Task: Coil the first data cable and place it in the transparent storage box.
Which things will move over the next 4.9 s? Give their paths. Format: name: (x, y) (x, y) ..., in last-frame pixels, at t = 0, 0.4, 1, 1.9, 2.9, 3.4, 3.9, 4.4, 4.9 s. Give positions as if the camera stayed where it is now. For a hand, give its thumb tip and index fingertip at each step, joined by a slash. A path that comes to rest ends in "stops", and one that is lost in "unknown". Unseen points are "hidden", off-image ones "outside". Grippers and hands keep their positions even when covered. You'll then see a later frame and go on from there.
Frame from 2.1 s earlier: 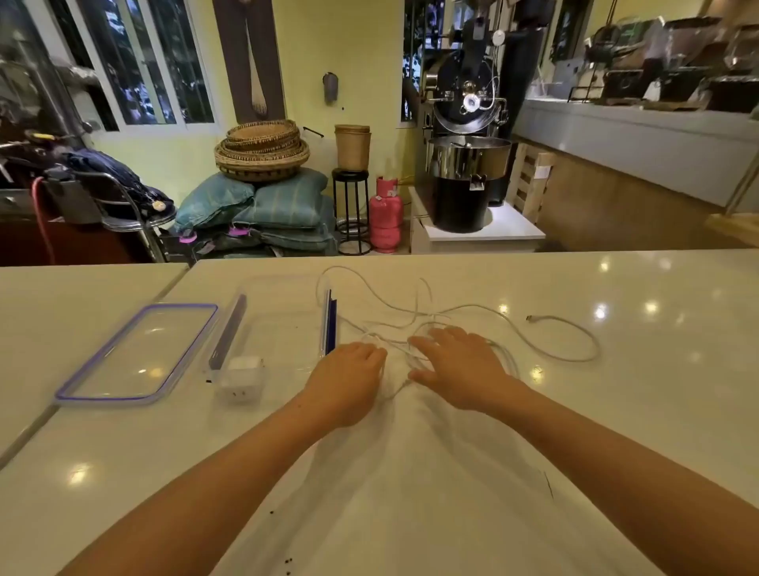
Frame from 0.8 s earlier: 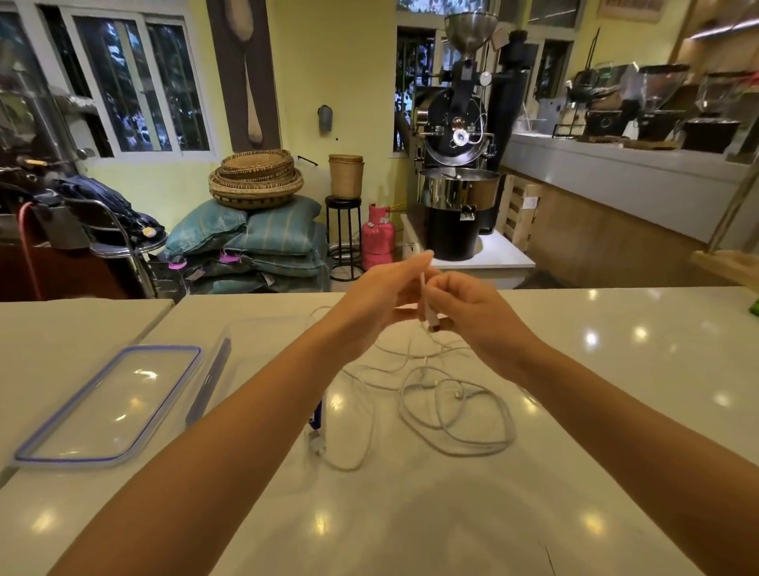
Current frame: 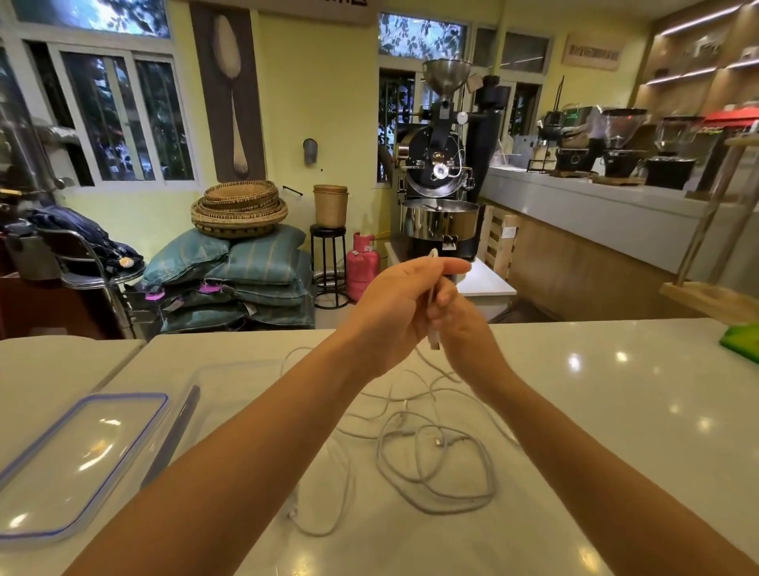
white USB data cable: (432, 321) (388, 314) (420, 303) (404, 271) (396, 267) (389, 239) (347, 251) (395, 253) (360, 218)
left hand: (442, 260)/(476, 274) (418, 256)/(430, 272) (426, 282)/(432, 300) (409, 225)/(414, 247) (397, 247)/(415, 282) (391, 201)/(404, 223) (351, 224)/(356, 244) (398, 245)/(403, 274) (371, 182)/(378, 203)
right hand: (420, 301)/(413, 310) (390, 347)/(379, 357) (429, 287)/(436, 293) (363, 311)/(368, 327) (406, 206)/(412, 201) (345, 290)/(346, 305) (356, 258)/(359, 272) (397, 187)/(399, 191) (323, 287)/(316, 307)

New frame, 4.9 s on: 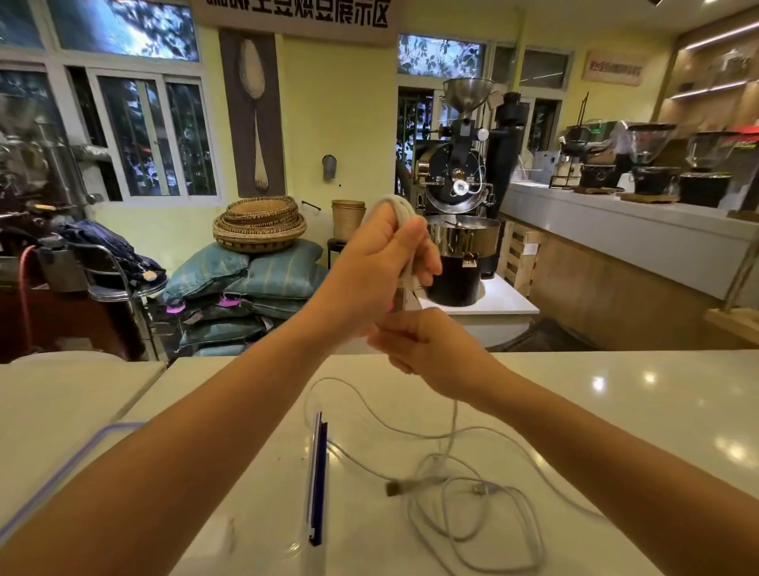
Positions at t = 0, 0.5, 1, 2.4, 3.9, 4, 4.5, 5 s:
white USB data cable: (406, 255) (381, 287) (428, 314) (399, 346) (410, 367) (411, 370) (414, 386) (413, 384)
left hand: (422, 218)/(431, 242) (399, 273)/(396, 295) (441, 309)/(451, 347) (417, 324)/(424, 339) (408, 341)/(423, 347) (411, 345)/(423, 350) (415, 361)/(431, 364) (419, 360)/(429, 358)
right hand: (364, 329)/(356, 353) (424, 268)/(422, 275) (445, 233)/(436, 234) (404, 328)/(400, 332) (415, 358)/(408, 346) (414, 362)/(409, 351) (413, 383)/(411, 379) (411, 398)/(409, 382)

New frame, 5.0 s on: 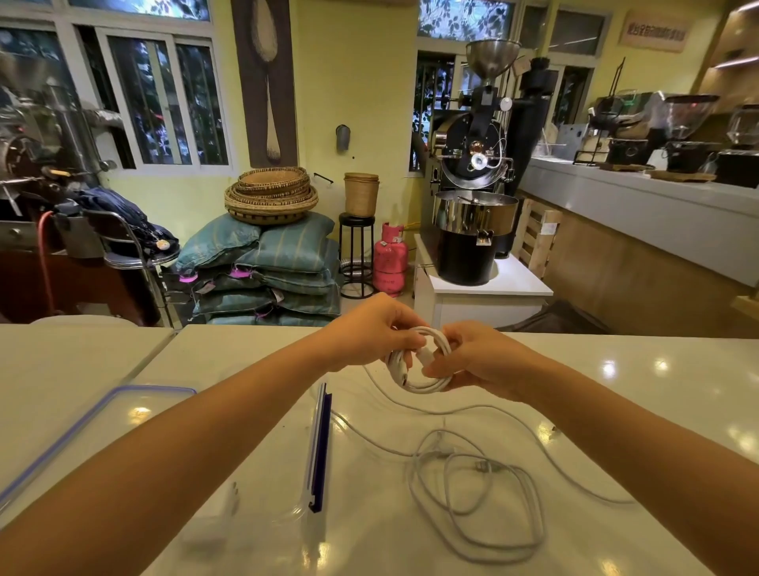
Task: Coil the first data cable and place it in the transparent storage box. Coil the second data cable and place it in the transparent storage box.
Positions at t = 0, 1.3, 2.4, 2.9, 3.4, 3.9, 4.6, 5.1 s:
white USB data cable: (420, 359) (277, 366) (261, 412) (251, 413) stops
thick light gray data cable: (477, 496) (477, 496) (477, 496) (477, 496) (477, 496) (481, 500) (507, 471) (487, 313)
left hand: (427, 334)/(438, 333) (279, 342)/(277, 346) (261, 398)/(261, 397) (259, 381)/(262, 369) (401, 389)/(403, 378) (438, 433)/(439, 422) (489, 414)/(499, 414) (414, 320)/(411, 324)
right hand: (417, 372)/(415, 357) (287, 341)/(289, 333) (269, 392)/(271, 389) (288, 373)/(283, 357) (441, 364)/(435, 349) (472, 462)/(474, 438) (489, 402)/(495, 418) (511, 308)/(510, 316)

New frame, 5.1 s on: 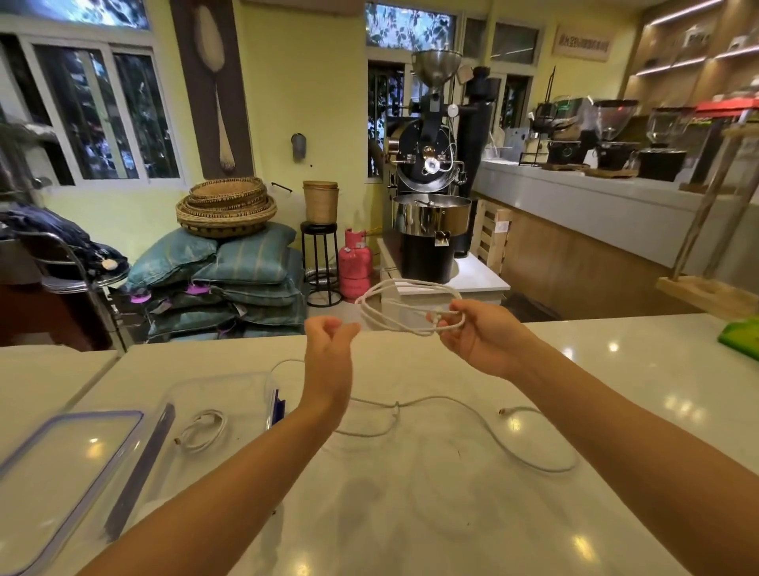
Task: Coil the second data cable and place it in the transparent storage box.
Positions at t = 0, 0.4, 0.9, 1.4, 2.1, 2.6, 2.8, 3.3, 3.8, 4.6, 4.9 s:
thick light gray data cable: (410, 306) (366, 291) (353, 294) (368, 315) hidden hidden hidden (314, 186) (371, 245) hidden (273, 154)
left hand: (356, 320)/(352, 324) (374, 296)/(392, 309) (388, 295)/(397, 309) (372, 307)/(385, 319) (386, 238)/(403, 274) (414, 217)/(434, 203) (404, 228)/(424, 208) (370, 235)/(376, 263) (407, 321)/(404, 347) (405, 238)/(429, 260) (373, 207)/(400, 224)
right hand: (448, 302)/(445, 309) (410, 325)/(400, 324) (383, 296)/(381, 306) (406, 302)/(406, 303) (390, 243)/(382, 234) (374, 265)/(370, 247) (343, 300)/(335, 296) (367, 339)/(363, 339) (427, 300)/(425, 304) unknown

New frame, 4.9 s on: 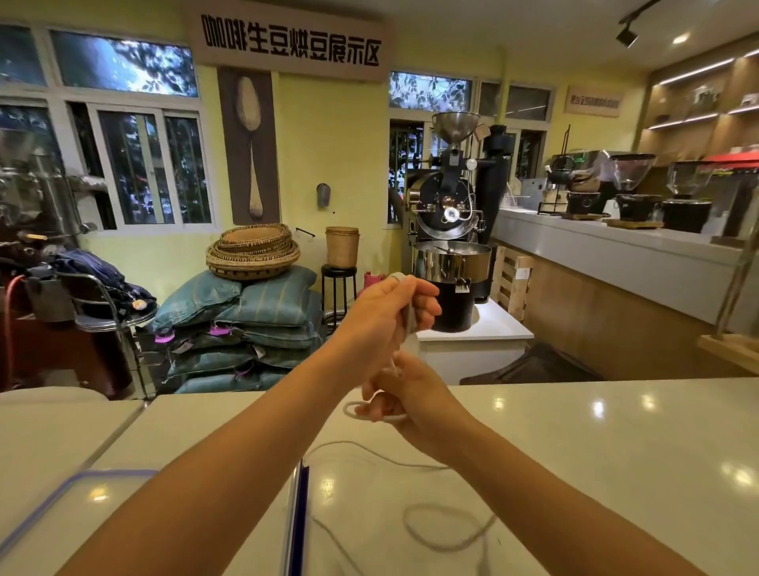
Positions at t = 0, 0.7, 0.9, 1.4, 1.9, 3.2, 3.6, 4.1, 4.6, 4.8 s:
thick light gray data cable: (401, 338) (407, 358) (426, 392) (436, 382) (414, 377) (408, 336) (386, 330) (413, 357) (443, 392) (436, 381)
left hand: (412, 276)/(440, 295) (409, 345)/(402, 370) (426, 371)/(418, 403) (438, 389)/(430, 420) (424, 393)/(418, 410) (407, 272)/(429, 295) (392, 265)/(408, 297) (434, 353)/(426, 379) (449, 398)/(431, 424) (445, 396)/(417, 413)
right hand: (362, 375)/(354, 377) (437, 353)/(442, 368) (455, 346)/(448, 347) (450, 323)/(440, 321) (464, 318)/(437, 309) (378, 357)/(353, 351) (388, 379)/(384, 391) (435, 360)/(441, 358) (448, 355)/(432, 346) (434, 360)/(416, 350)

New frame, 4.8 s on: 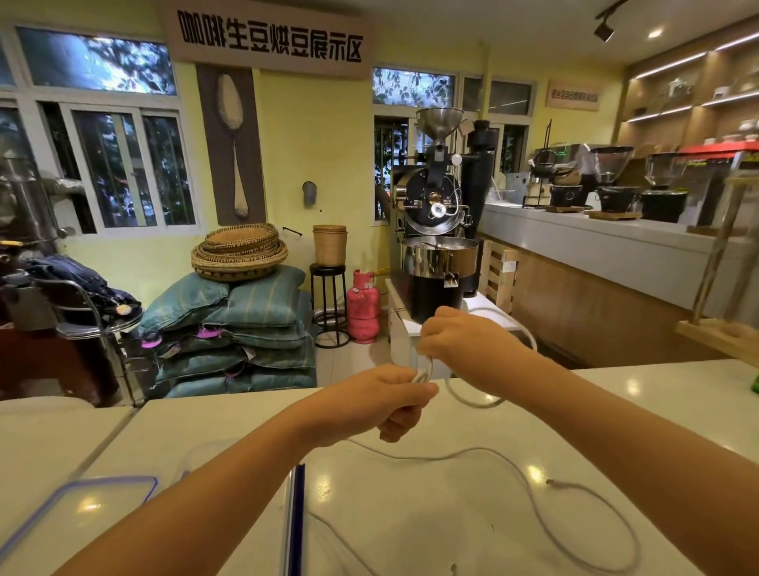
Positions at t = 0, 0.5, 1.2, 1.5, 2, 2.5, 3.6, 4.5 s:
thick light gray data cable: (427, 374) (436, 358) (392, 372) (399, 341) (439, 329) (433, 347) (398, 329) (377, 346)
left hand: (437, 388)/(409, 405) (458, 372)/(427, 396) (405, 316)/(403, 341) (400, 334)/(394, 356) (447, 344)/(442, 378) (456, 317)/(456, 356) (408, 312)/(414, 348) (381, 314)/(392, 337)
right hand: (425, 354)/(407, 345) (406, 332)/(397, 343) (367, 450)/(366, 417) (443, 389)/(439, 408) (451, 275)/(441, 288) (424, 293)/(412, 329) (415, 272)/(412, 288) (400, 300)/(385, 309)

